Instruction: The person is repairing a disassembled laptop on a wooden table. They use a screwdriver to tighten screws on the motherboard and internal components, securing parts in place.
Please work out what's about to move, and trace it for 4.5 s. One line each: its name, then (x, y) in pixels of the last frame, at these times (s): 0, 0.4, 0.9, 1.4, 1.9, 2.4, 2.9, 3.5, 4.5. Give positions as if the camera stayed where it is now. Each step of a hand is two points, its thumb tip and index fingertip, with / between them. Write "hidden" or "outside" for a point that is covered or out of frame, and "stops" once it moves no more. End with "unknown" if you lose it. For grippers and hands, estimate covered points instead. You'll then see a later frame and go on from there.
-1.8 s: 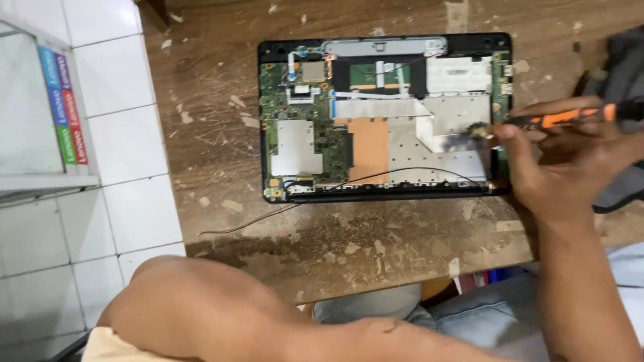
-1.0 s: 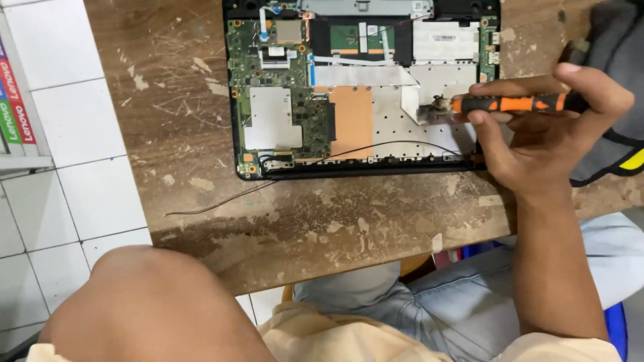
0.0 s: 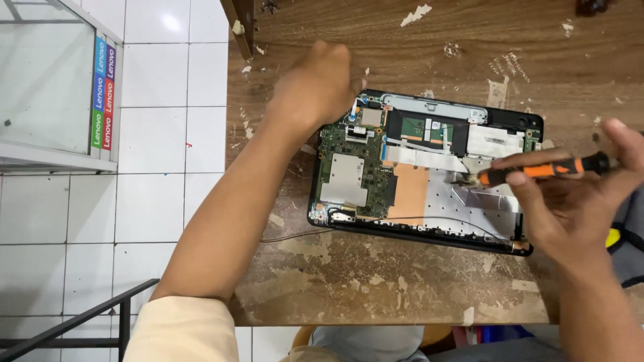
opened black laptop chassis: (427, 171) (461, 194) stops
orange and black screwdriver: (533, 172) (506, 120) (512, 133) (504, 142) (500, 145) (497, 146) (496, 148) stops
left hand: (365, 88)/(341, 93) (390, 119)/(365, 114) (393, 122)/(369, 122) (398, 146)/(386, 124) (393, 142)/(383, 124) (385, 136)/(383, 128) (378, 133)/(382, 128) (362, 145)/(381, 120) (364, 153)/(382, 125)
right hand: (514, 174)/(593, 132) (486, 125)/(549, 70) (487, 142)/(546, 93) (482, 146)/(540, 106) (475, 146)/(529, 112) (470, 149)/(521, 110) (470, 152)/(520, 110) (473, 152)/(518, 112) (475, 152)/(515, 114)

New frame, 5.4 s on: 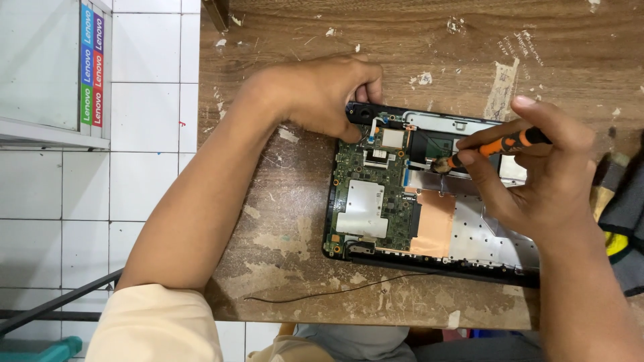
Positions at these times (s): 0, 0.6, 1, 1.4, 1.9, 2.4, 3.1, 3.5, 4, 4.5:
opened black laptop chassis: (449, 193) (450, 194) (454, 195) (455, 195) (441, 179) (431, 161) (429, 162) (433, 161) (431, 164) (428, 147)
orange and black screwdriver: (490, 149) (488, 150) (485, 150) (487, 150) (495, 147) (502, 141) (513, 138) (525, 134) (464, 152) hidden
left hand: (357, 144)/(374, 109) (359, 142)/(374, 109) (366, 148)/(372, 107) (367, 143)/(371, 108) (356, 119)/(355, 90) (342, 103)/(348, 47) (411, 144)/(420, 91) (417, 143)/(422, 92) (420, 166)/(437, 95) (411, 151)/(435, 83)
right hand: (466, 151)/(516, 106) (465, 154)/(515, 108) (462, 154)/(511, 107) (465, 157)/(516, 109) (474, 153)/(525, 105) (483, 144)/(528, 99) (486, 140)/(559, 92) (497, 137)/(579, 74) (469, 165)/(453, 116) (522, 137)/(504, 84)

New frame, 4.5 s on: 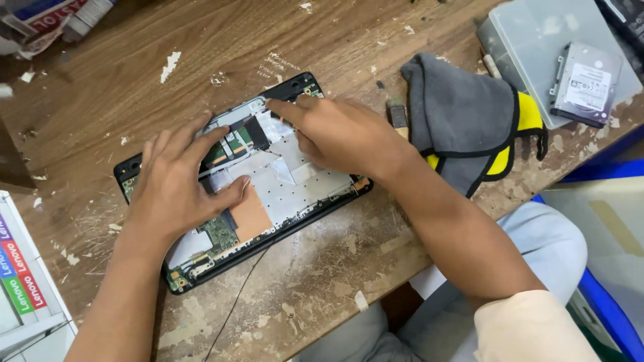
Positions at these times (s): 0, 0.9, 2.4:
opened black laptop chassis: (245, 181) (221, 151) (230, 150)
left hand: (246, 187)/(225, 129) (223, 152)/(211, 125) (213, 152)/(211, 158)
right hand: (310, 130)/(272, 101) (312, 119)/(273, 94) (549, 95)/(637, 62)

